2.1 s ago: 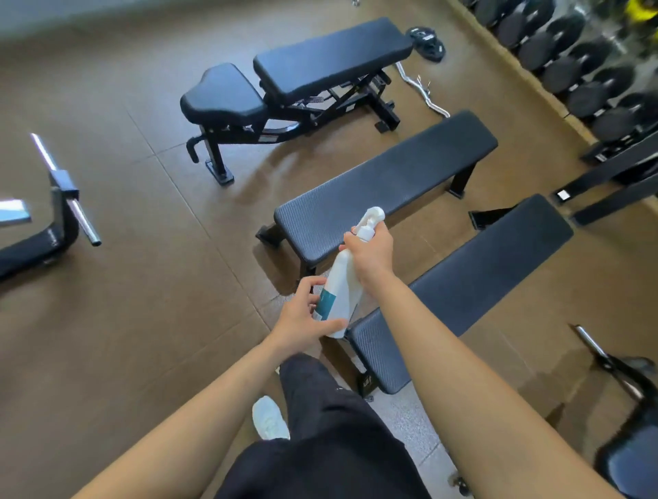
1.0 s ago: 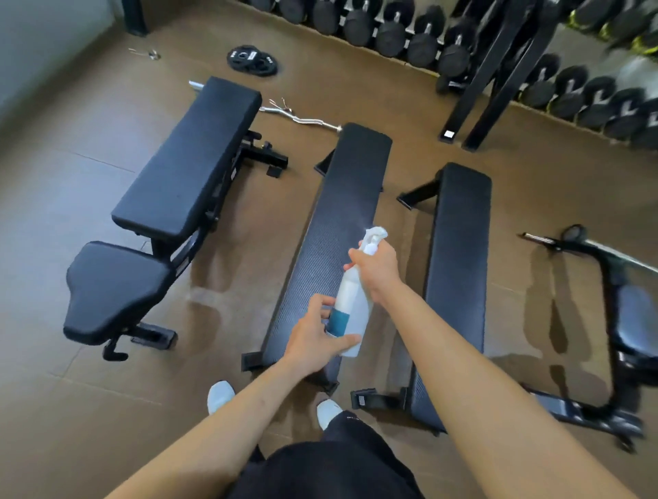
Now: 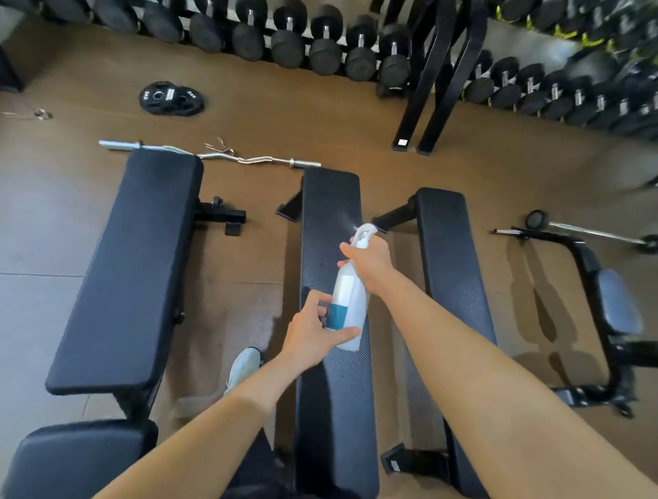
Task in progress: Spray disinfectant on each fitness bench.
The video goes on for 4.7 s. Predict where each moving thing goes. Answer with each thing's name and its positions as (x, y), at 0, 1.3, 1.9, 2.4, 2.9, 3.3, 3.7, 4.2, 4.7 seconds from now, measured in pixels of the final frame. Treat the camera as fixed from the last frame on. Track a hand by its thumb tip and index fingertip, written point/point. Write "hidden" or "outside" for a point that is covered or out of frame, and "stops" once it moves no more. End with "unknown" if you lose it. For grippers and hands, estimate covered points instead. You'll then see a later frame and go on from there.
white spray bottle with teal label: (351, 291) (191, 336) (65, 435) (20, 344) (77, 216) (106, 159) (103, 180) outside outside
left hand: (358, 329)/(333, 302) (217, 378)/(178, 366) (83, 497)/(43, 477) (7, 403)/outside (74, 246)/(46, 229) (99, 177)/(80, 164) (95, 201)/(76, 187) outside outside
right hand: (342, 244)/(354, 240) (153, 282)/(172, 269) (23, 373)/(44, 362) outside/(31, 254) (61, 161)/(85, 159) (103, 115)/(117, 120) (98, 139)/(115, 144) outside/(17, 248) outside

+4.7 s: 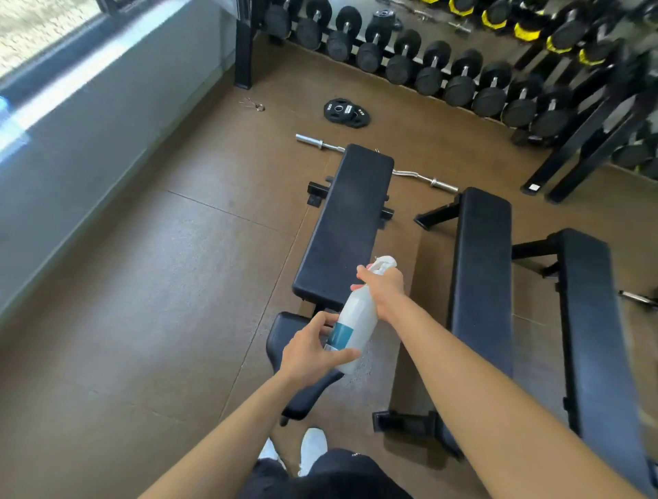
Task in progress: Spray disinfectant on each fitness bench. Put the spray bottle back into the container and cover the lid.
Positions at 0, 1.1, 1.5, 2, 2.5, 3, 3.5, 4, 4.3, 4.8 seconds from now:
white spray bottle with teal label: (359, 316) (209, 465) (186, 464) (185, 367) (177, 334) (97, 165) (26, 47) outside outside outside
left hand: (359, 349)/(341, 322) outside/(191, 461) outside/(179, 450) (155, 373)/(183, 351) (147, 327)/(181, 320) (68, 190)/(94, 182) (23, 89)/(37, 85) outside outside outside
right hand: (359, 266)/(368, 268) (250, 397)/(266, 402) (241, 408)/(256, 416) (241, 354)/(238, 366) (233, 342)/(226, 350) (149, 145)/(159, 156) (24, 45)/(67, 48) outside outside outside

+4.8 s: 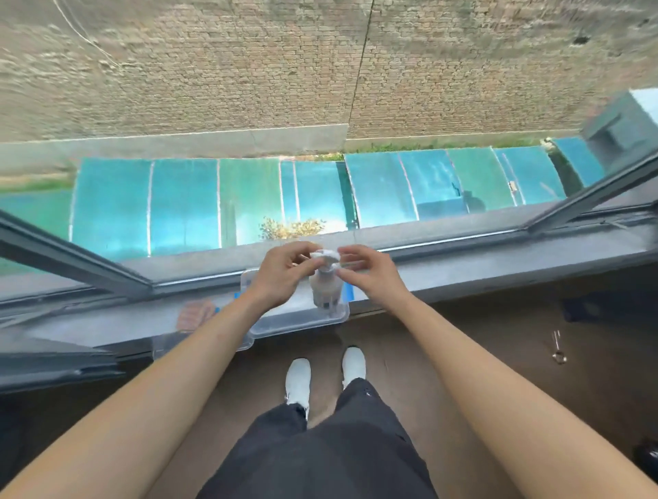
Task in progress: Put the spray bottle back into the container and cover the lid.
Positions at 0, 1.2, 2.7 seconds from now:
white spray bottle with teal label: (326, 281) (302, 278) (298, 278)
left hand: (321, 260)/(323, 257) (291, 280)/(288, 268) (270, 315)/(262, 295)
right hand: (336, 272)/(338, 253) (308, 279)/(310, 271) (322, 325)/(334, 300)

